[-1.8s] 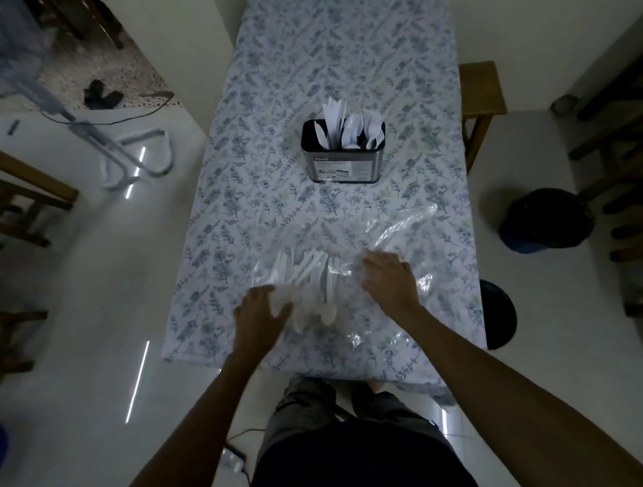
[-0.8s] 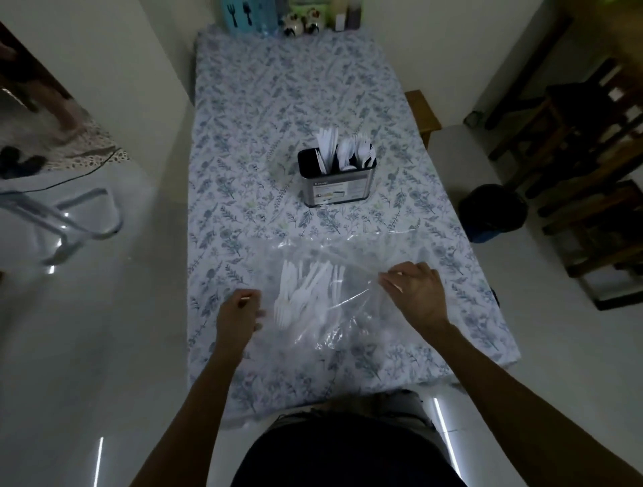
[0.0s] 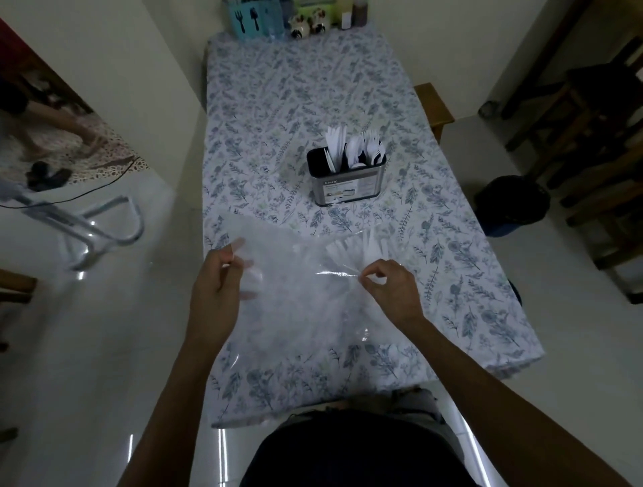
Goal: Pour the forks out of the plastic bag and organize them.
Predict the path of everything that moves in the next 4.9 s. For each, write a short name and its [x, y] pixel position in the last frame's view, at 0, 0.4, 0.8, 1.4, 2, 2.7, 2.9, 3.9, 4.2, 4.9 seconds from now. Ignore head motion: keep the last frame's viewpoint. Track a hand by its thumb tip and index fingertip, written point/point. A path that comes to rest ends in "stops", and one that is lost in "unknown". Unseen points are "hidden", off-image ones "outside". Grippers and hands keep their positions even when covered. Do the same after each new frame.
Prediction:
clear plastic bag: [306, 293] [303, 279] [289, 288] [300, 311] [289, 308] [286, 309] [286, 309] [286, 309] [280, 303] [274, 255]
bunch of white plastic spoons: [357, 256] [368, 250] [368, 256] [368, 275] [365, 262] [358, 263] [357, 263] [359, 260] [370, 262] [415, 266]
bunch of white plastic knives: [357, 253] [368, 247] [368, 251] [367, 269] [364, 258] [358, 260] [357, 260] [357, 256] [366, 258] [416, 259]
bunch of white plastic forks: [352, 256] [363, 250] [363, 255] [361, 276] [364, 261] [356, 264] [355, 264] [356, 259] [367, 263] [413, 268]
left hand: [235, 258]/[244, 263] [238, 235]/[244, 239] [216, 250]/[223, 254] [313, 292]/[308, 283] [341, 271]/[336, 278] [333, 266]/[327, 266] [333, 264]/[328, 268] [346, 252]/[315, 247] [329, 267]/[320, 258] [311, 297]/[314, 258]
right hand: [361, 280]/[365, 278] [365, 272]/[369, 271] [357, 280]/[365, 274] [394, 291]/[401, 291] [364, 276]/[365, 272] [344, 285]/[379, 263] [343, 290]/[374, 265] [370, 279]/[379, 268] [370, 274]/[400, 265] [404, 270]/[433, 273]

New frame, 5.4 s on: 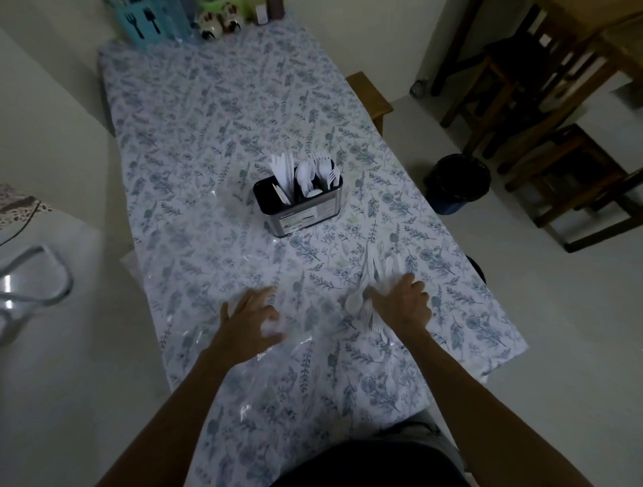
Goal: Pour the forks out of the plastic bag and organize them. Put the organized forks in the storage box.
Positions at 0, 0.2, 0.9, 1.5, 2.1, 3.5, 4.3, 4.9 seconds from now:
clear plastic bag: [229, 291] [212, 281] [204, 279] [213, 285] stops
bunch of white plastic spoons: [370, 286] [359, 283] [351, 320] [338, 296] [366, 319] [346, 317] [331, 331] [342, 320]
bunch of white plastic knives: [381, 281] [369, 280] [357, 341] [410, 342] stops
bunch of white plastic forks: [378, 291] [364, 293] [352, 363] [445, 369] stops
left hand: [283, 336]/[276, 324] [263, 353]/[262, 298] [266, 331]/[264, 303] [300, 344]/[300, 344] [340, 315]/[340, 317] [336, 311]/[344, 310] [317, 315]/[335, 320] [352, 309]/[361, 317]
right hand: [366, 290]/[409, 279] [355, 288]/[388, 274] [366, 305]/[395, 284] [339, 332]/[342, 329] [407, 304]/[416, 293] [375, 309]/[380, 304] [396, 319]/[403, 311] [368, 333]/[367, 331]

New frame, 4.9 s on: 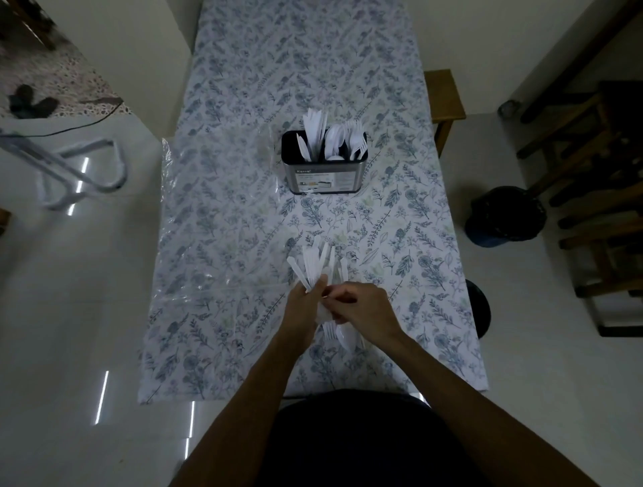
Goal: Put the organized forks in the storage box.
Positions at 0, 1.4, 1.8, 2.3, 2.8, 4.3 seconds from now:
bunch of white plastic spoons: [314, 284] [293, 295] [317, 278] [273, 282] [259, 282] [264, 294]
left hand: [325, 275]/[332, 287] [284, 276]/[305, 290] [321, 268]/[344, 293] [269, 269]/[284, 276] [274, 279]/[274, 275] [269, 279]/[279, 286]
right hand: [329, 300]/[328, 298] [343, 321]/[354, 316] [325, 299]/[335, 292] [339, 291]/[342, 287] [311, 314]/[317, 285] [291, 274]/[294, 277]

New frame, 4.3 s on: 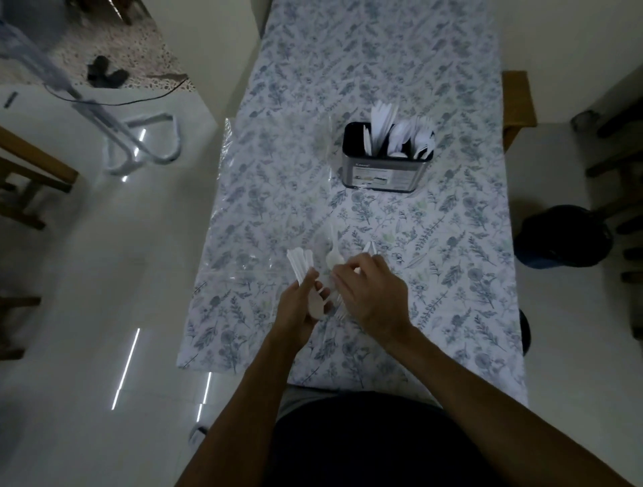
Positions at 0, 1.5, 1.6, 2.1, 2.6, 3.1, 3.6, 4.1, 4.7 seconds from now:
bunch of white plastic spoons: [308, 283] [362, 256] [364, 255] [369, 255] [367, 261] [414, 176] [423, 99] [409, 114] [401, 131]
left hand: [316, 269]/[324, 278] [371, 248]/[385, 259] [373, 246]/[391, 255] [379, 247]/[390, 250] [364, 240]/[365, 238] [397, 188]/[392, 165] [419, 124]/[414, 107] [403, 134]/[396, 125] [406, 141]/[390, 121]
right hand: [341, 267]/[342, 271] [373, 264]/[360, 270] [375, 262]/[361, 268] [381, 263]/[371, 262] [383, 272]/[374, 268] [437, 179]/[433, 172] [427, 92]/[427, 91] [411, 107]/[414, 107] [402, 138]/[402, 109]

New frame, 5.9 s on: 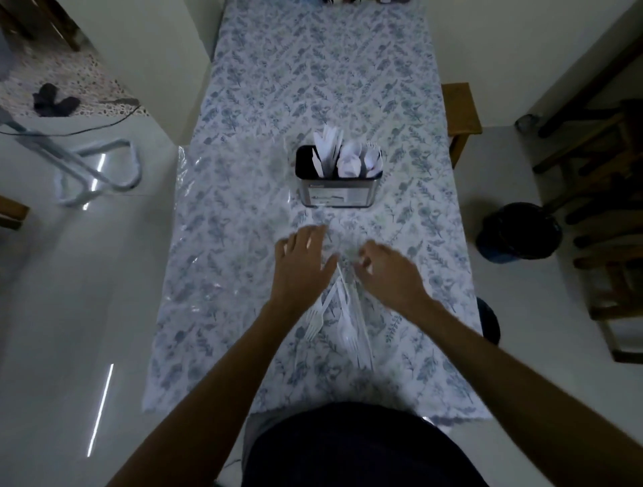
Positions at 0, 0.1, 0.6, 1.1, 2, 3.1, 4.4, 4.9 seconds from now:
bunch of white plastic knives: [354, 319] [354, 319] [356, 330] [257, 323] [303, 332] [305, 341] [312, 328] [292, 333]
left hand: [334, 253]/[321, 229] [333, 294]/[321, 273] [345, 330]/[354, 316] [258, 324]/[273, 335] [338, 332]/[334, 344] [320, 328]/[324, 342] [304, 311]/[324, 330] [303, 314]/[304, 330]
right hand: [355, 262]/[362, 255] [360, 318]/[373, 313] [355, 341]/[354, 344] [333, 294]/[320, 285] [395, 348]/[399, 341] [379, 342]/[373, 332] [335, 323]/[331, 321] [375, 313]/[371, 311]

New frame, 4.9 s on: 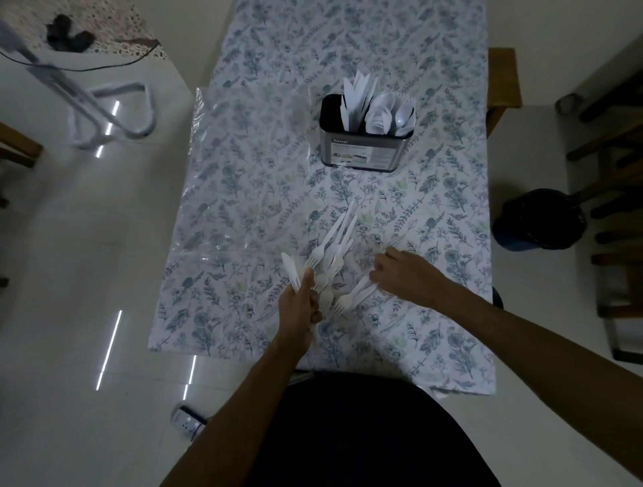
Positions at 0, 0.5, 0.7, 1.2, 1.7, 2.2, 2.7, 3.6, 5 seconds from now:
bunch of white plastic knives: [300, 289] [312, 288] [298, 291] [284, 301] [288, 296] [309, 269] [313, 221] [365, 213] [359, 93]
left hand: [313, 271]/[313, 288] [331, 268]/[337, 279] [294, 269]/[308, 279] [284, 277]/[292, 284] [298, 274]/[298, 283] [313, 238]/[331, 258] [333, 209]/[340, 234] [372, 228]/[362, 199] [362, 102]/[322, 53]
right hand: [386, 281]/[382, 277] [353, 293]/[356, 292] [332, 256]/[335, 258] [363, 251]/[353, 239] [371, 250]/[364, 240] [328, 279]/[328, 275] [363, 217]/[334, 237] [348, 213]/[349, 221] [368, 80]/[390, 51]

